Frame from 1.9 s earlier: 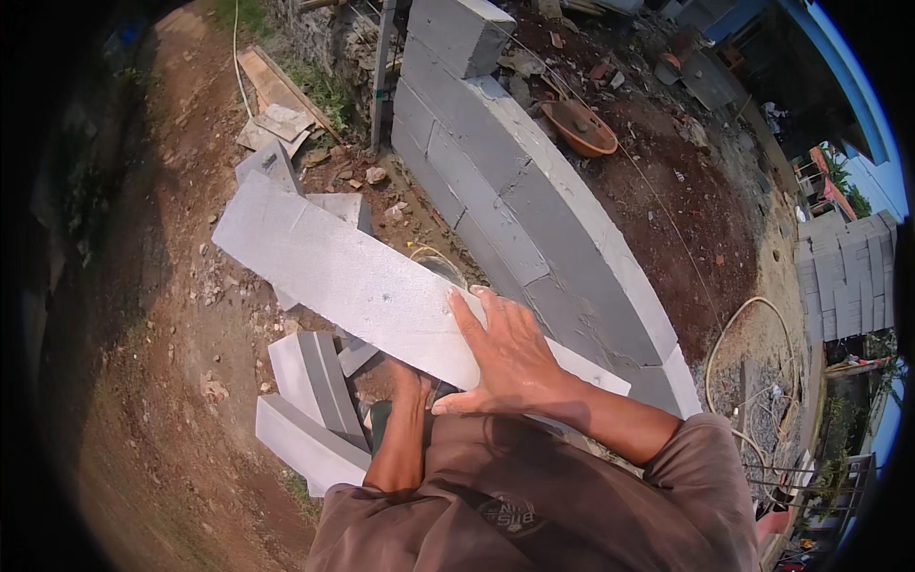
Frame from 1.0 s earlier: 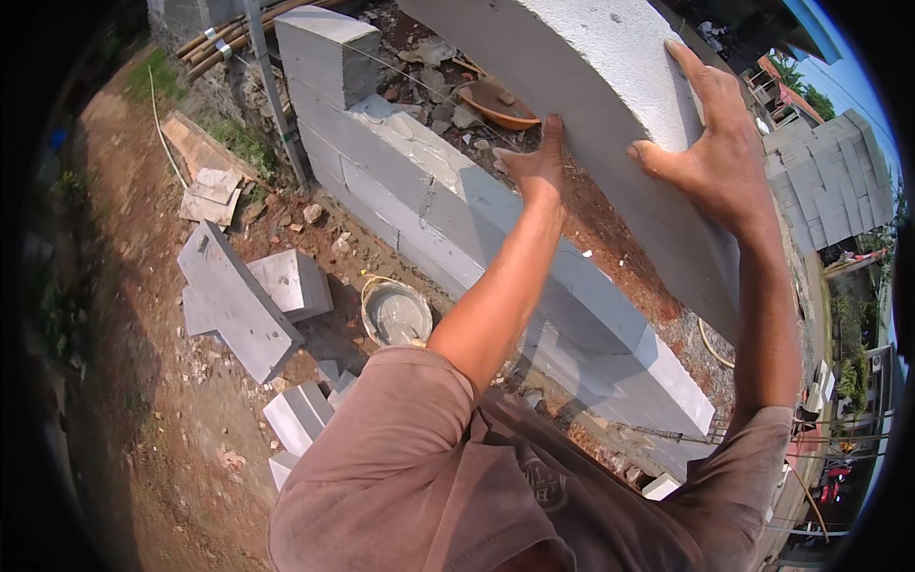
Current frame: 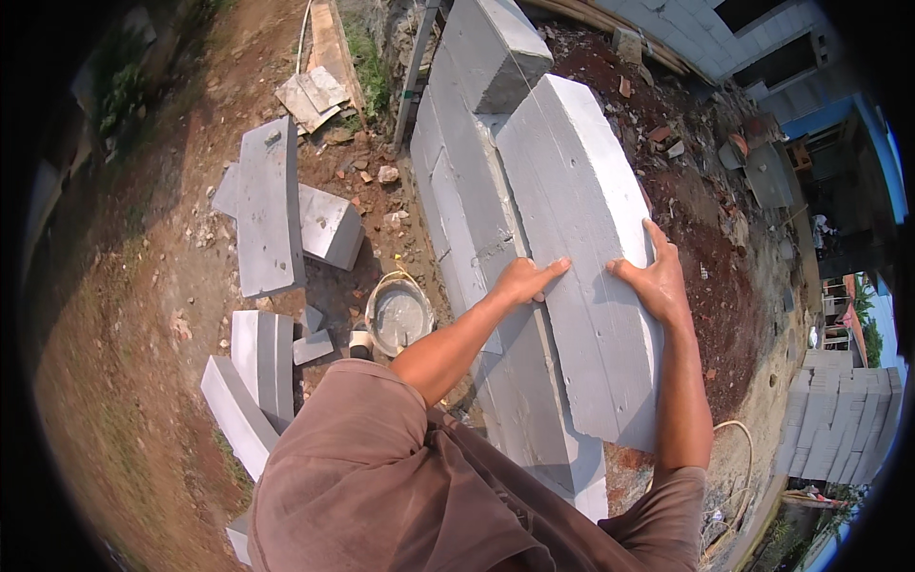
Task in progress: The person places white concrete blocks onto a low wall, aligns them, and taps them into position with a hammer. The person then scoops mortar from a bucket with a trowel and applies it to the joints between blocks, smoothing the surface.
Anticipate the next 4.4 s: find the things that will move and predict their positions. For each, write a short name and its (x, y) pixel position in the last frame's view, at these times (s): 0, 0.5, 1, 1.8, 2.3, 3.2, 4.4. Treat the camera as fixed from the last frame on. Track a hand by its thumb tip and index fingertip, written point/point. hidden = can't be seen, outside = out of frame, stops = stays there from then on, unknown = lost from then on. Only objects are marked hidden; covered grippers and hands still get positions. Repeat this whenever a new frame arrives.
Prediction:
large white concrete block: (590, 250) (569, 229) (567, 220) (563, 214) (566, 206) (570, 259) (584, 268)
left hand: (568, 264)/(542, 285) (549, 246)/(512, 264) (544, 254)/(517, 225) (540, 251)/(515, 221) (539, 87)/(495, 77) (538, 67)/(501, 70) (495, 42)/(479, 53)
right hand: (615, 272)/(651, 226) (589, 246)/(627, 203) (583, 252)/(621, 208) (582, 245)/(618, 203) (576, 239)/(613, 200) (547, 448)/(572, 425) (551, 394)/(607, 360)

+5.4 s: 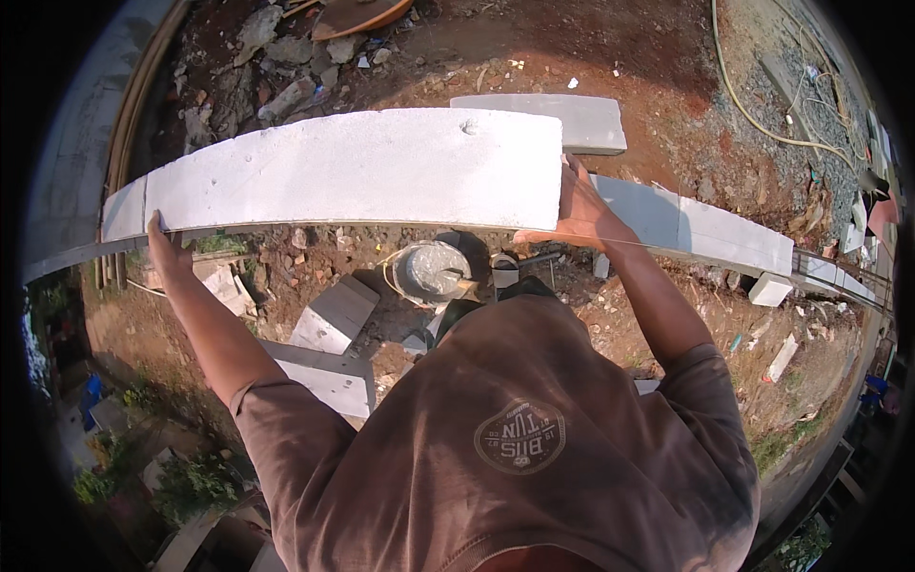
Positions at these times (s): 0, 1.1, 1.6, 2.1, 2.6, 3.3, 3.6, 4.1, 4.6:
metal hatchet hammer: (536, 260) (536, 260) (536, 260) (531, 251) (555, 307) (601, 318) (608, 307) (610, 264) (575, 233)
left hand: (155, 210)/(161, 215) (382, 338)/(385, 342) (468, 379)/(452, 380) (475, 389)/(458, 386) (480, 379)/(464, 377) (349, 223)/(270, 159) (325, 236)/(281, 122) (320, 206)/(312, 93) (314, 191)/(320, 90)
right hand: (519, 242)/(530, 153) (574, 307)/(589, 277) (547, 325)/(555, 317) (541, 260)/(538, 252) (559, 321)/(572, 308) (596, 347)/(603, 345) (603, 330)/(605, 329) (609, 287)/(604, 276) (567, 250)/(567, 232)

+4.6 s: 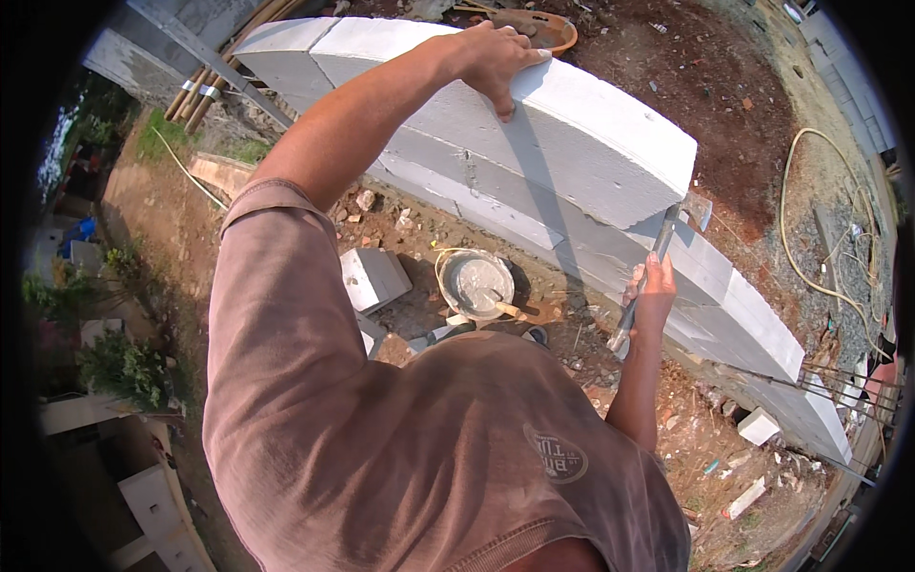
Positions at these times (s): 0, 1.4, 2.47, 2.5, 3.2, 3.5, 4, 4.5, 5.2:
metal hatchet hammer: (659, 250) (677, 270) (638, 53) (630, 56) (663, 50) (681, 47) (716, 44) (660, 118) (732, 130)
left hand: (495, 112)/(540, 53) (516, 150)/(539, 62) (494, 119)/(544, 61) (497, 117)/(547, 60) (494, 117)/(543, 66) (492, 118)/(540, 65) (491, 118)/(545, 62) (486, 120)/(540, 63) (507, 135)/(529, 50)
right hand: (653, 256)/(652, 248) (668, 278)/(671, 269) (665, 67)/(665, 55) (644, 62)/(642, 48) (568, 90)/(564, 93) (568, 87)/(564, 89) (713, 86)/(710, 60) (687, 141)/(679, 107) (732, 162)/(736, 136)

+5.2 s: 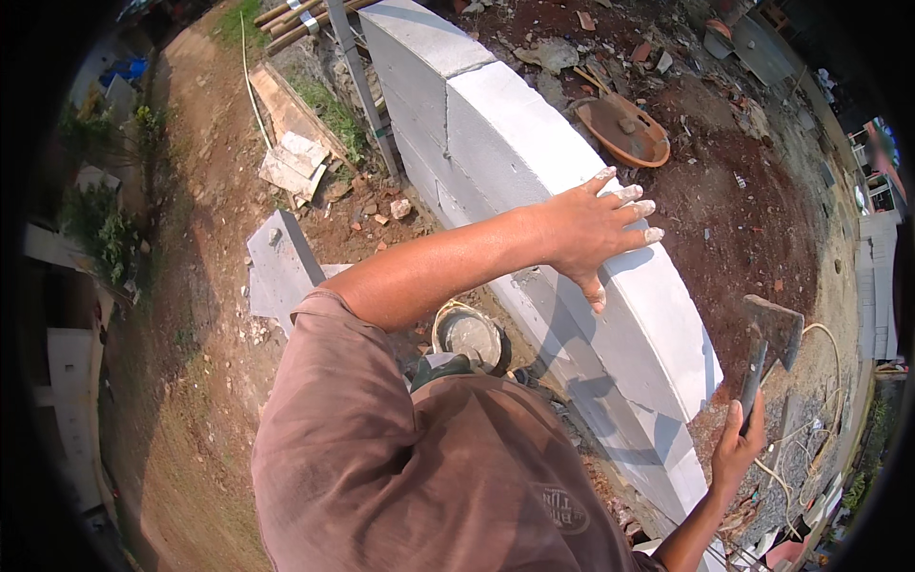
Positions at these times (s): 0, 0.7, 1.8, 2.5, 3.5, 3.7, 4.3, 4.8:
metal hatchet hammer: (755, 372) (586, 434) (606, 415) (593, 397) (546, 397) (550, 409) (613, 462) (643, 435)
left hand: (591, 305)/(654, 234) (589, 291)/(645, 234) (579, 289)/(639, 228) (595, 325)/(649, 270) (569, 260)/(604, 183) (582, 263)/(612, 192) (570, 248)/(602, 177) (550, 236)/(590, 165)
right hand: (738, 402)/(754, 381) (588, 460)/(606, 456) (605, 438)/(613, 440) (597, 426)/(601, 423) (541, 419)/(543, 429) (544, 428)/(535, 443) (599, 470)/(587, 474) (641, 436)/(632, 424)

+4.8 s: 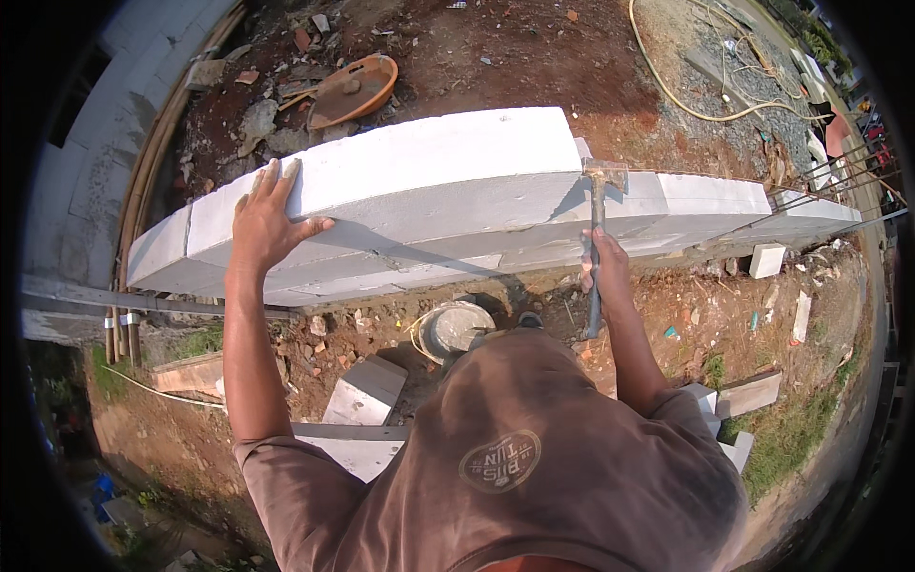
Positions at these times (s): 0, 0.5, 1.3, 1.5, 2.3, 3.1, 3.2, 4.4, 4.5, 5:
metal hatchet hammer: (598, 229) (621, 211) (667, 196) (661, 228) (324, 118) (352, 125) (366, 153) stops
wooden-handled trowel: (480, 330) (480, 330) (480, 330) (480, 330) (480, 330) (480, 330) (480, 330) (473, 341) (481, 340) (524, 307)
left hand: (332, 231)/(293, 166) (317, 241)/(281, 173) (473, 466)/(472, 476) (448, 427)/(446, 434) (476, 492)/(482, 495) (442, 464)/(447, 462) (448, 467)/(454, 468) (569, 411)/(553, 422) (570, 411)/(553, 422) (559, 418)/(540, 425)
right hand: (600, 231)/(586, 232) (630, 233)/(631, 232) (684, 203)/(687, 192) (680, 239)/(678, 224) (333, 149)/(351, 133) (341, 205)/(336, 179) (368, 273)/(357, 248) (491, 341)/(503, 333) (508, 339)/(507, 327) (563, 296)/(558, 288)

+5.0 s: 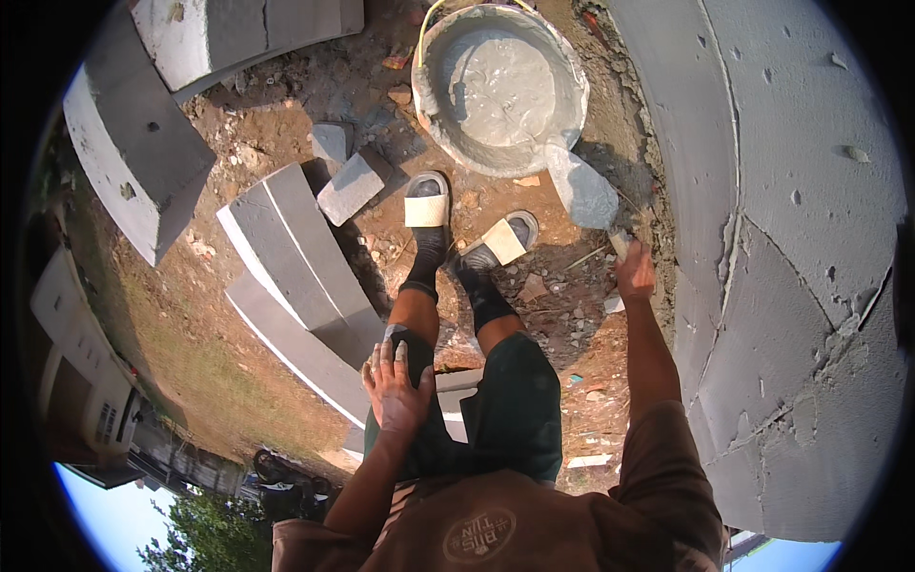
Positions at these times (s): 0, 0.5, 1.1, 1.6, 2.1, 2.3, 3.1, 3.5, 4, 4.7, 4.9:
wooden-handled trowel: (592, 200) (587, 155) hidden hidden hidden hidden (851, 409) (780, 515) (793, 499) (802, 531) (814, 505)
left hand: (428, 371)/(399, 344) (423, 363)/(390, 332) (290, 371)/(270, 353) (355, 415)/(361, 405) (293, 412)/(300, 400) (298, 411)/(305, 399) (180, 326)/(191, 299) (236, 359)/(229, 322) (199, 353)/(201, 348) (353, 409)/(344, 390) (330, 403)/(324, 383)
right hand: (619, 259)/(631, 249) (610, 224)/(602, 230) unknown

